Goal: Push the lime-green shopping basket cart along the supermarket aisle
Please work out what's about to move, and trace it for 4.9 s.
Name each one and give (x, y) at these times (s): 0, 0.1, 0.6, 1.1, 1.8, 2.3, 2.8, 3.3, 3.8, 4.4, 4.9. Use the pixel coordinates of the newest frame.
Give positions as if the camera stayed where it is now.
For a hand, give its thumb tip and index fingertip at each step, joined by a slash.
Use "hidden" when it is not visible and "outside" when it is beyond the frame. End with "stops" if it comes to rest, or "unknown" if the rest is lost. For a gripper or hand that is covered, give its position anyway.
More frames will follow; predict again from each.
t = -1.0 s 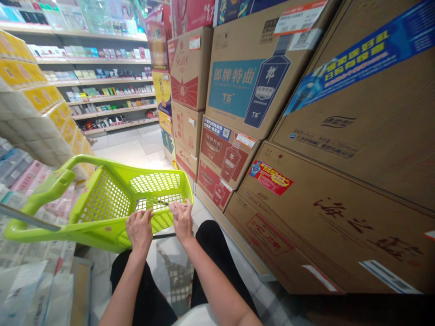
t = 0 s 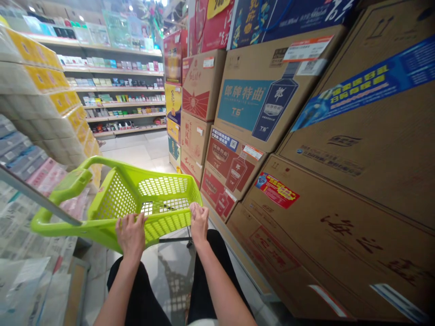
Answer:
lime-green shopping cart: (133, 203) (133, 203) (135, 203) (139, 201) (139, 202) (139, 199) (140, 199) (141, 197) (142, 195) (139, 197) (141, 199)
small pink cloth: (195, 208) (191, 207) (178, 211) (165, 211) (162, 209) (116, 219) (130, 218) (146, 218) (156, 211) (182, 201) (200, 206)
left hand: (147, 218)/(146, 213) (146, 217)/(146, 214) (142, 218)/(142, 215) (140, 223)/(142, 213) (109, 229)/(109, 219) (103, 231)/(99, 223) (100, 229)/(92, 220) (113, 220)/(114, 215) (123, 217)/(127, 210) (146, 205)/(146, 204) unknown
right hand: (194, 213)/(193, 203) (189, 215)/(188, 203) (179, 217)/(176, 205) (167, 218)/(164, 206) (161, 217)/(158, 205) (116, 227)/(110, 215) (130, 224)/(124, 214) (145, 225)/(139, 218) (156, 217)/(152, 209) (184, 204)/(180, 199) (198, 211)/(198, 201)

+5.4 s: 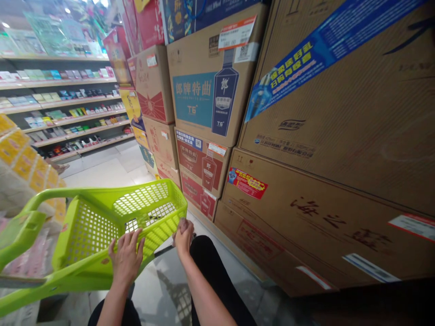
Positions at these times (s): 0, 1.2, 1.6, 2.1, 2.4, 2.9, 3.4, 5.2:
small pink cloth: (183, 224) (177, 228) (175, 226) (172, 220) (167, 233) (166, 225) (160, 230) (133, 246)
left hand: (143, 238)/(142, 229) (145, 239)/(142, 231) (149, 243)/(146, 227) (136, 243)/(135, 232) (125, 246)/(128, 239) (133, 245)/(136, 237) (114, 258)/(121, 243) (116, 262)/(118, 245)
right hand: (181, 225)/(185, 216) (176, 228)/(176, 223) (173, 226)/(173, 222) (170, 229)/(170, 223) (167, 234)/(164, 232) (166, 229)/(165, 225) (160, 232)/(157, 230) (132, 257)/(126, 253)

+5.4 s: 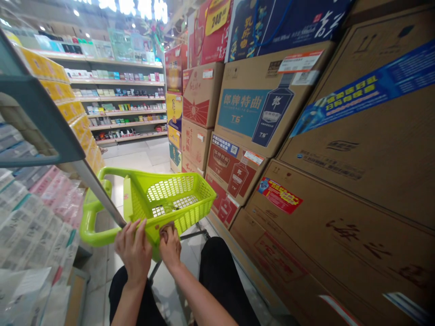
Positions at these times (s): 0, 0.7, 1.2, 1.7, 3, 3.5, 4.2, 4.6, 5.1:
lime-green shopping cart: (153, 204) (150, 204) (154, 202) (154, 199) stops
small pink cloth: (167, 229) (151, 232) (161, 234) (165, 231) (179, 200) (177, 201) (172, 208) (163, 210) (185, 198)
left hand: (142, 234)/(144, 220) (127, 224)/(121, 224) (139, 225)/(137, 217) (143, 223)/(141, 217) (152, 227)/(149, 218) (153, 227)/(151, 220) (151, 229)/(145, 222) (154, 227)/(150, 219) (175, 230)/(170, 220)
right hand: (164, 233)/(161, 229) (151, 236)/(147, 231) (159, 234)/(156, 231) (159, 233)/(164, 223) (177, 208)/(172, 200) (179, 205)/(172, 198) (174, 217)/(169, 204) (164, 209)/(168, 195) (184, 197)/(187, 186)

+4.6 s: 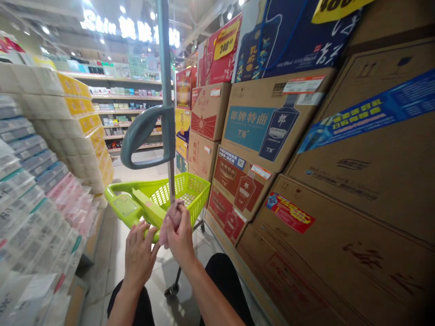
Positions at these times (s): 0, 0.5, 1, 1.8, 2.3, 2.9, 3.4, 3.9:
lime-green shopping cart: (160, 204) (161, 206) (157, 207) (161, 212) (161, 214) (162, 210) (164, 216) (155, 222)
small pink cloth: (171, 221) (192, 210) (186, 230) (204, 212) (205, 224) (205, 228) (216, 196) (208, 199)
left hand: (160, 238)/(157, 230) (182, 243)/(177, 232) (176, 247)/(169, 231) (196, 251)/(186, 235) (199, 249)/(190, 234) (174, 241)/(159, 219) (198, 239)/(178, 221) (186, 245)/(168, 227)
right hand: (171, 221)/(176, 206) (192, 209)/(195, 198) (193, 238)/(181, 235) (208, 219)/(201, 214) (208, 229)/(203, 227) (211, 230)/(202, 230) (223, 209)/(214, 199) (212, 206)/(205, 201)

